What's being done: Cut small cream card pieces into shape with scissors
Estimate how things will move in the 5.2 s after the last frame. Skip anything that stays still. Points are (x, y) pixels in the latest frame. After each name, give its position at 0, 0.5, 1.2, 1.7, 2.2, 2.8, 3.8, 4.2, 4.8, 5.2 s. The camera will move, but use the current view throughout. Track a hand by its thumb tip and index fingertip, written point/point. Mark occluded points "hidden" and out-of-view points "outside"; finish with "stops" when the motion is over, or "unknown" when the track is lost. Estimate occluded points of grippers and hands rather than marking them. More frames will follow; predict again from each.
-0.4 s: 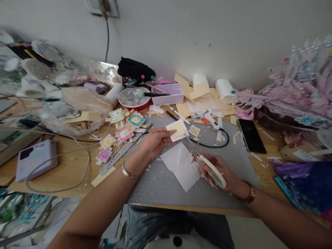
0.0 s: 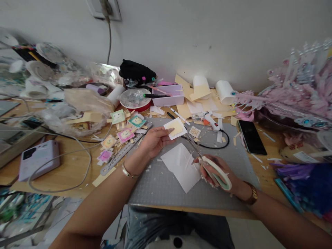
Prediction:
cream card on white backing paper: (175, 129) (177, 130) (176, 129) (177, 131) (176, 130) (189, 149) (193, 138) (183, 133) stops
white-handled scissors: (205, 161) (204, 162) (206, 162) (204, 161) (206, 162) (210, 144) (212, 139) (215, 159) (207, 168) (207, 167)
left hand: (172, 131)/(172, 130) (174, 133)/(174, 132) (173, 132)/(173, 131) (174, 134)/(174, 133) (173, 132)/(172, 132) (188, 149)/(189, 144) (192, 141)/(190, 141) (180, 135)/(180, 135) stops
right hand: (203, 160)/(196, 165) (200, 166)/(198, 167) (202, 165)/(196, 165) (200, 165)/(198, 165) (200, 166)/(197, 166) (198, 151)/(199, 144) (198, 138)/(203, 135) (215, 165)/(206, 163) (201, 174)/(196, 171) (201, 174)/(196, 170)

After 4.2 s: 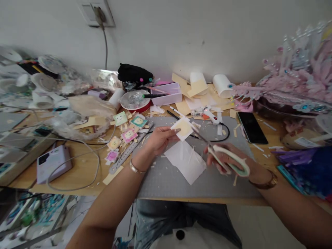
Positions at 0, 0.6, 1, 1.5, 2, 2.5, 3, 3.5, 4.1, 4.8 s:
white-handled scissors: (215, 150) (208, 159) stops
right hand: (215, 155)/(207, 155) (203, 165)/(199, 163) (203, 165)/(198, 163) (202, 165)/(200, 163) (201, 163)/(199, 164) (203, 163)/(200, 164) (201, 163)/(198, 164) (201, 164)/(198, 164) (201, 162)/(200, 165) (202, 166)/(200, 164)

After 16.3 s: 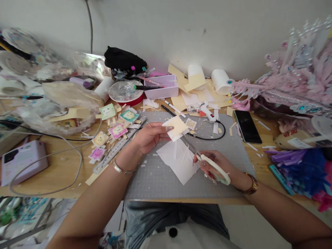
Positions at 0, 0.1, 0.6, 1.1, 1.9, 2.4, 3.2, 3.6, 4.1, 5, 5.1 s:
cream card on white backing paper: (175, 128) (175, 128) (174, 126) (181, 144) (181, 133) (174, 126) (171, 124) stops
white-handled scissors: (205, 159) (204, 159) (207, 155) (197, 134) (197, 131) (202, 147) (197, 154) stops
left hand: (173, 129)/(174, 129) (172, 129)/(174, 129) (171, 128)/(173, 126) (178, 145)/(177, 144) (181, 139)/(183, 135) (175, 126)/(175, 127) (171, 124)/(172, 123) stops
right hand: (196, 166)/(196, 165) (195, 164)/(196, 165) (200, 158)/(196, 159) (185, 146)/(188, 138) (184, 140)/(191, 130) (201, 145)/(193, 150) (188, 160)/(190, 161) (188, 161)/(190, 162) (188, 160)/(189, 161) stops

